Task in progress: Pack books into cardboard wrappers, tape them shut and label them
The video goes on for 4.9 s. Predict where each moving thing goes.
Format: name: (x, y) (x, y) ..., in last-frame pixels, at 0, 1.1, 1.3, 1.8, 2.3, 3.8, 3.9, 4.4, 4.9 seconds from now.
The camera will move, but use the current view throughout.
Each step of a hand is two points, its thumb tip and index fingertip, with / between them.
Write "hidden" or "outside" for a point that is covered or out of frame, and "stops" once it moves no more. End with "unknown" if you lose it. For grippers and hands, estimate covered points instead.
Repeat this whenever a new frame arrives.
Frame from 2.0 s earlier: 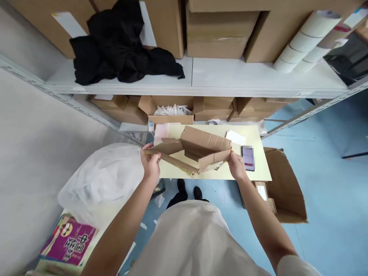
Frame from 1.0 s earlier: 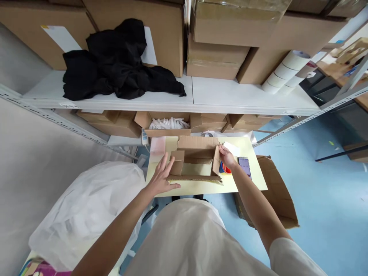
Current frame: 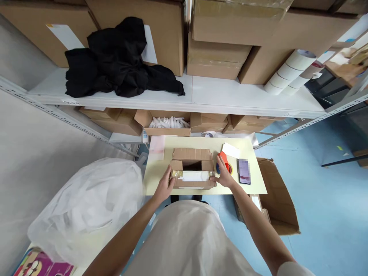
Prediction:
orange and blue tape dispenser: (224, 163) (224, 163) (224, 163) (224, 163) hidden (196, 170) (196, 170) (194, 172) (200, 169)
left hand: (174, 178)/(171, 166) (175, 182)/(172, 165) (177, 183)/(174, 166) (187, 180)/(187, 161) (187, 181)/(189, 163) (189, 156)/(188, 160) (189, 156)/(188, 160) (184, 157)/(186, 161) (165, 160)/(164, 163)
right hand: (209, 178)/(216, 157) (211, 173)/(211, 168) (210, 174)/(210, 167) (211, 164)/(213, 161) unknown

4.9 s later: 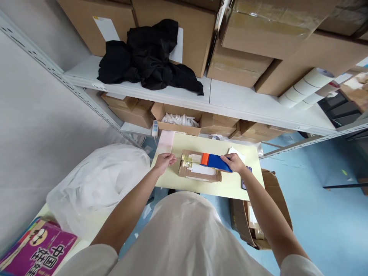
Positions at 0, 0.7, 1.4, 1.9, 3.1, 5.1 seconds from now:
orange and blue tape dispenser: (216, 163) (213, 164) (237, 168) (234, 171) (236, 175) (230, 169)
left hand: (176, 154)/(174, 157) (190, 171)/(184, 149) (188, 178)/(196, 154) (211, 185)/(212, 159) (217, 182)/(221, 172) (176, 160)/(177, 159)
right hand: (220, 157)/(229, 165) (216, 158)/(222, 167) (239, 162)/(246, 171) (236, 166)/(242, 174) (221, 171)/(222, 172) (220, 170)/(217, 166)

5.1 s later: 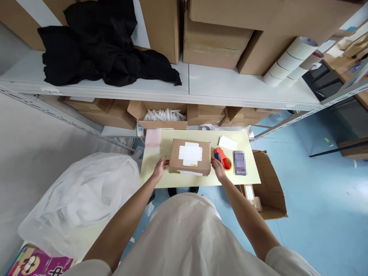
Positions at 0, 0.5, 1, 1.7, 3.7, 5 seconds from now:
pink bubble-wrapped packet: (152, 139) (152, 139) (152, 139) (152, 139) (152, 137) (190, 160)
left hand: (166, 159)/(167, 157) (173, 167)/(174, 162) (177, 157)/(171, 163) (174, 155)/(178, 148) (154, 144)/(151, 144) (182, 155)/(181, 148)
right hand: (212, 161)/(209, 157) (209, 172)/(206, 162) (208, 160)/(212, 165) (210, 160)/(204, 150) (211, 175)/(217, 163) (205, 157)/(203, 156)

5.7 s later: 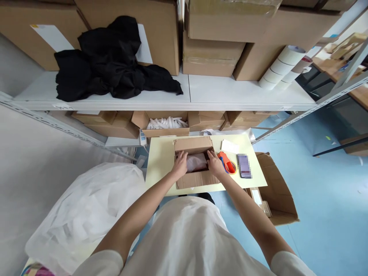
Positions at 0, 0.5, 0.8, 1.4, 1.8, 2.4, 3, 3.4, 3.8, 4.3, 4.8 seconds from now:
small cardboard box with white labels: (196, 163) (195, 162) (196, 163) (193, 156) (194, 155) (195, 161) (197, 159) (196, 162) stops
orange and blue tape dispenser: (227, 163) (227, 163) (227, 163) (227, 163) (227, 163) (227, 163) (225, 161) (224, 159) (223, 152) (217, 153) (218, 153)
pink bubble-wrapped packet: (196, 162) (189, 154) (189, 154) (189, 154) (189, 154) hidden hidden hidden hidden hidden hidden
left hand: (186, 164)/(189, 154) (182, 173)/(187, 168) (171, 183)/(174, 169) (174, 167)/(172, 164) (175, 165)/(170, 162) (178, 168)/(173, 164) (194, 173)/(190, 155) (196, 177)/(189, 159) (197, 175)/(191, 159) (203, 147)/(203, 151) (172, 157)/(171, 162)
right hand: (208, 161)/(205, 152) (205, 166)/(203, 167) (222, 178)/(220, 162) (214, 164)/(215, 166) (212, 141)/(213, 140) (210, 160)/(209, 152) (226, 162)/(225, 163) (227, 163)/(227, 165) (234, 145)/(234, 153) (222, 144)/(230, 152) (217, 146)/(228, 152)

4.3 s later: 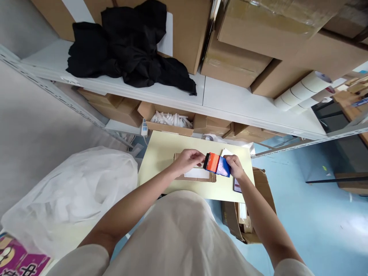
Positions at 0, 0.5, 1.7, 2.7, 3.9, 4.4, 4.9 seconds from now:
small cardboard box with white labels: (194, 169) (194, 169) (195, 167) (200, 165) (200, 167) (196, 167) (196, 166)
orange and blue tape dispenser: (218, 165) (217, 164) (209, 166) (228, 170) (224, 172) stops
left hand: (207, 157)/(205, 160) (171, 159)/(169, 163) (187, 182)/(191, 154) (216, 187)/(215, 160) (218, 187)/(222, 169) (181, 168)/(169, 157) (183, 179)/(175, 160)
right hand: (226, 157)/(231, 167) (219, 158)/(229, 166) (208, 160)/(214, 166) (226, 166)/(231, 172) (224, 169)/(226, 174) (222, 179)/(222, 173) (206, 183)/(213, 168)

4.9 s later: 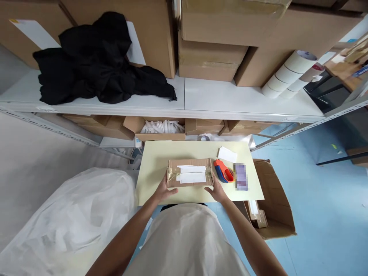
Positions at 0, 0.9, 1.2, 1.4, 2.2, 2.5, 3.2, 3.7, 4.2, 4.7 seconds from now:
small cardboard box with white labels: (190, 172) (180, 166) (181, 165) (182, 164) (198, 166) (200, 169) (198, 174) (194, 175) (194, 170) (197, 170)
orange and blue tape dispenser: (224, 172) (224, 172) (224, 172) (223, 171) (222, 180) (224, 180) (207, 203) (201, 200) (205, 178) (205, 169)
left hand: (178, 188)/(170, 168) (169, 167)/(168, 163) (168, 168)/(161, 160) (178, 169)/(173, 154) (214, 167)/(211, 157) (225, 168)/(220, 169) (202, 170)/(199, 169) (201, 173)/(202, 164) (196, 167)/(197, 158) (197, 171)/(198, 153)
right hand: (205, 187)/(210, 170) (198, 167)/(201, 163) (202, 169)/(202, 165) (217, 174)/(221, 170) (231, 185)/(227, 186) (231, 185)/(227, 186) (213, 195)/(207, 198) (207, 192)/(201, 195) (214, 171)/(206, 173) (210, 173)/(208, 161)

